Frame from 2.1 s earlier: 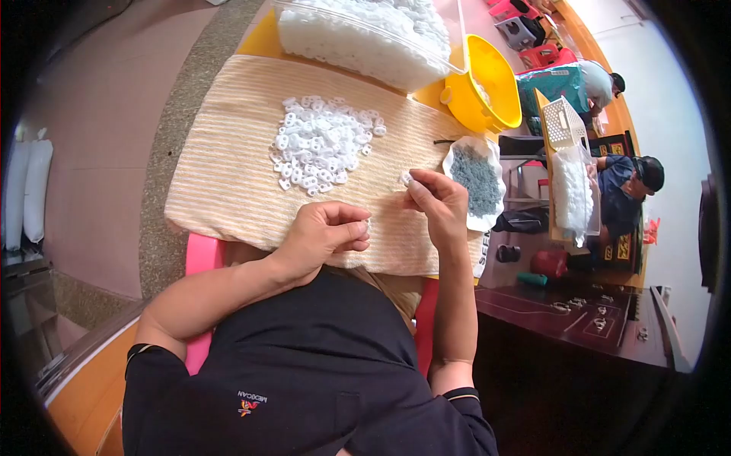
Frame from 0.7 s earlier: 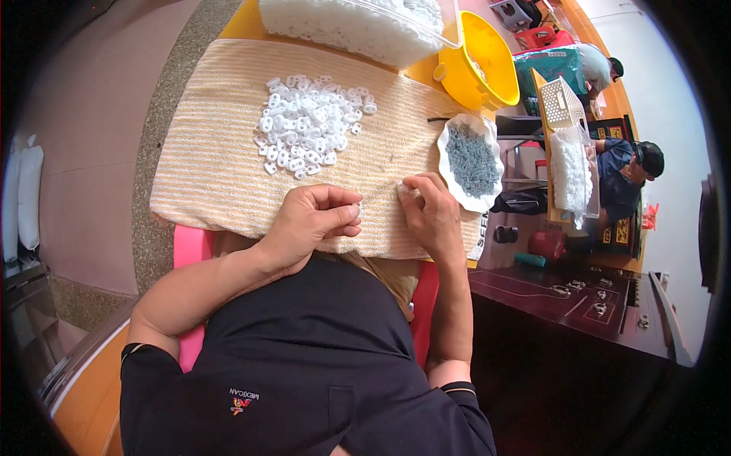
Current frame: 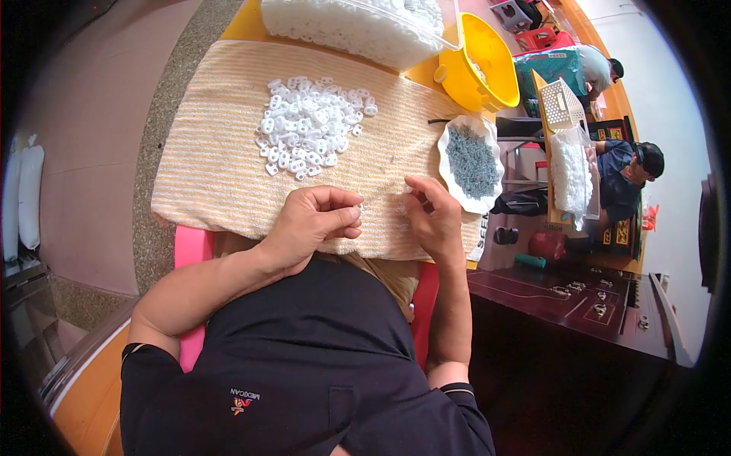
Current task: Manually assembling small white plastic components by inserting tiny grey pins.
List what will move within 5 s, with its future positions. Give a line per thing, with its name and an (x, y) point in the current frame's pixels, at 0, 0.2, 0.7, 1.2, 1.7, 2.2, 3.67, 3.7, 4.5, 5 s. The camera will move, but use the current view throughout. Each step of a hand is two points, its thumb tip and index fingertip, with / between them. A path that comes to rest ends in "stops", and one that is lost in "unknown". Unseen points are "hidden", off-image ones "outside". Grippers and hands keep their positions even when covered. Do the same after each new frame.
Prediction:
small white plastic component: (408, 188) (410, 189) (396, 196) (385, 197) (377, 204) (375, 208) (372, 212) (373, 212) (370, 215) (372, 220)
right hand: (409, 195)/(409, 181) (411, 192)/(410, 179) (399, 199)/(399, 183) (387, 205)/(386, 185) (379, 213)/(377, 193) (380, 216)/(375, 194) (379, 220)/(371, 200) (378, 221)/(371, 201) (373, 223)/(367, 203) (374, 227)/(369, 210)

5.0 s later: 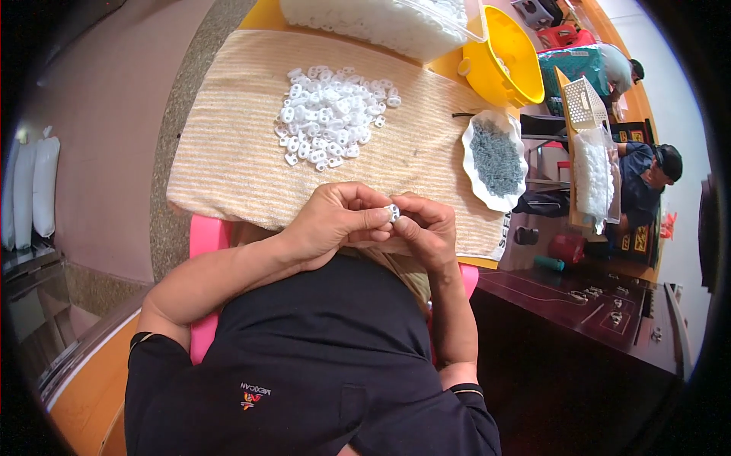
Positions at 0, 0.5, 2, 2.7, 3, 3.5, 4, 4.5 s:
tiny grey pin: hidden hidden hidden hidden hidden (386, 195) (393, 196) (416, 195)
right hand: (397, 220)/(392, 202) (397, 225)/(392, 204) (518, 104)/(521, 93) (420, 156)/(420, 149) (425, 154)/(427, 152) (391, 197)/(390, 197) (397, 201)/(396, 197) (414, 197)/(412, 195)

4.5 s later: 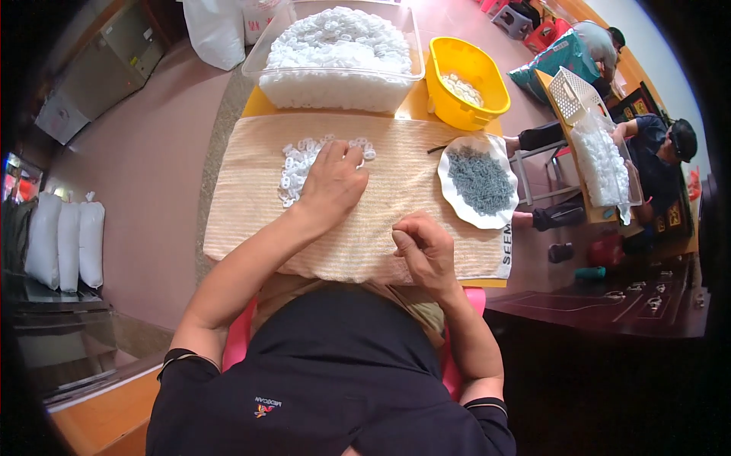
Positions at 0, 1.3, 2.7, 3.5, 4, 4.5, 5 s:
small white plastic component: hidden (376, 205) (383, 230) (382, 232) (383, 236) (383, 232) (382, 229)
left hand: (356, 180)/(356, 178) (371, 210)/(373, 208) (376, 233)/(381, 225) (377, 234)/(382, 227) (380, 239)/(384, 231) (379, 236)/(384, 230) (377, 231)/(381, 224)
right hand: (397, 233)/(396, 231) (399, 232)/(397, 233) (393, 231)/(392, 233) (392, 233)/(390, 236) (391, 235)/(389, 242) (392, 233)/(388, 238) (402, 216)/(398, 214)

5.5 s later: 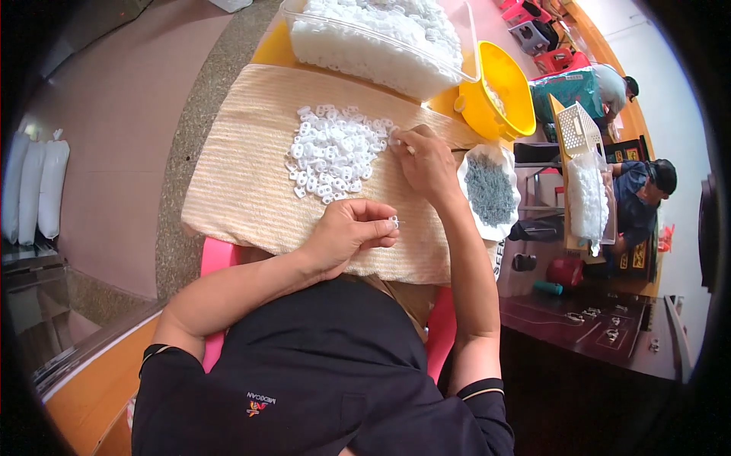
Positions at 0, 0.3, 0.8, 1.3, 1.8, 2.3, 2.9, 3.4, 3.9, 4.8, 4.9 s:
small white plastic component: hidden (392, 158) (394, 159) (396, 164) (401, 163) (398, 155) (396, 156) (395, 161) (393, 165) (422, 201) (421, 202)
right hand: (401, 146)/(401, 136) (399, 157)/(402, 150) (399, 160)/(401, 157) (400, 164)/(405, 159) (409, 161)/(414, 157) (416, 149)/(410, 138) (404, 159)/(405, 151) (399, 166)/(403, 162) (398, 167)/(399, 160) (422, 210)/(422, 192) (421, 211)/(421, 193)

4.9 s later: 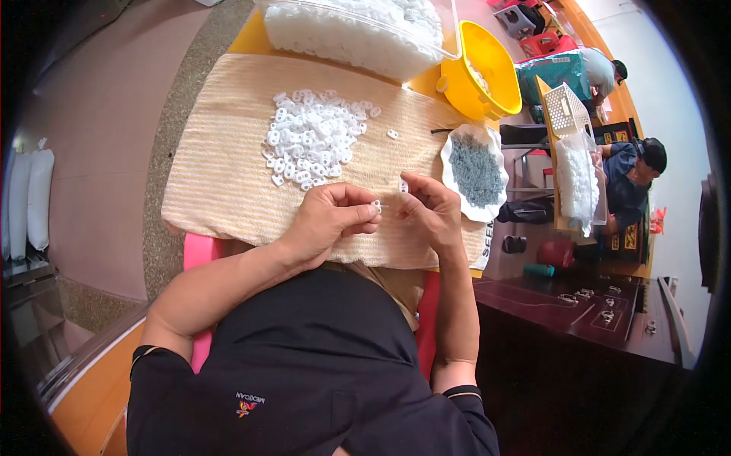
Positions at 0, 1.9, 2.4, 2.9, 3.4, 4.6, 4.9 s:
small white plastic component: (403, 186) (393, 207) (389, 208) stops
right hand: (404, 196)/(403, 177) (391, 217)/(392, 197) (387, 218)/(386, 201) stops

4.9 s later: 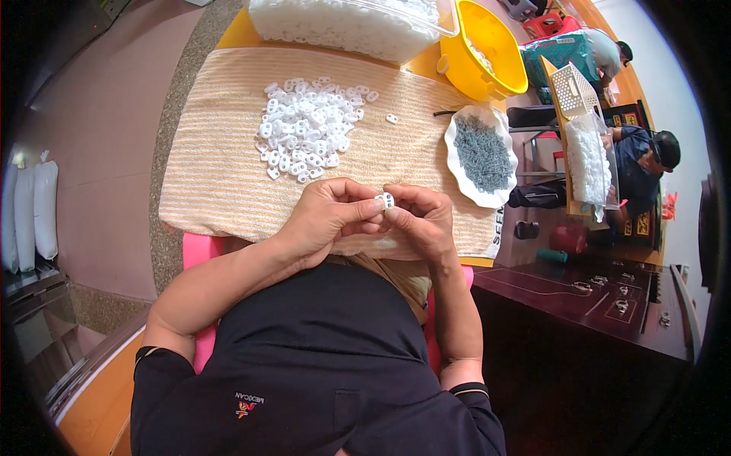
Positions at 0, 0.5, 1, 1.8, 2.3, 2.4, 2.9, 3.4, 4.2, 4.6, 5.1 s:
small white plastic component: (382, 201) (387, 208) (389, 214) (491, 112) hidden hidden hidden hidden hidden hidden hidden
small white plastic component: (388, 201) (392, 208) (390, 214) (491, 112) hidden hidden hidden hidden hidden hidden hidden
small white plastic component: (392, 119) (392, 119) (392, 119) (392, 119) (392, 119) (392, 117) (377, 172) (384, 204) (377, 198) stops
left hand: (375, 202)/(376, 198) (381, 207)/(381, 203) (385, 215)/(379, 214) (375, 199)/(378, 206) (380, 201)/(378, 207) (381, 202)/(379, 207) (366, 177)/(371, 179) (376, 200)/(381, 201) (376, 198)/(373, 190) stops
right hand: (389, 212)/(384, 190) (390, 219)/(386, 196) (389, 227)/(385, 205) (487, 116)/(485, 111) (404, 123)/(405, 109) (400, 124)/(400, 112) (387, 171)/(390, 167) (389, 206)/(393, 200) (396, 169)/(398, 169) (396, 172)/(398, 169) (402, 171)/(395, 162)

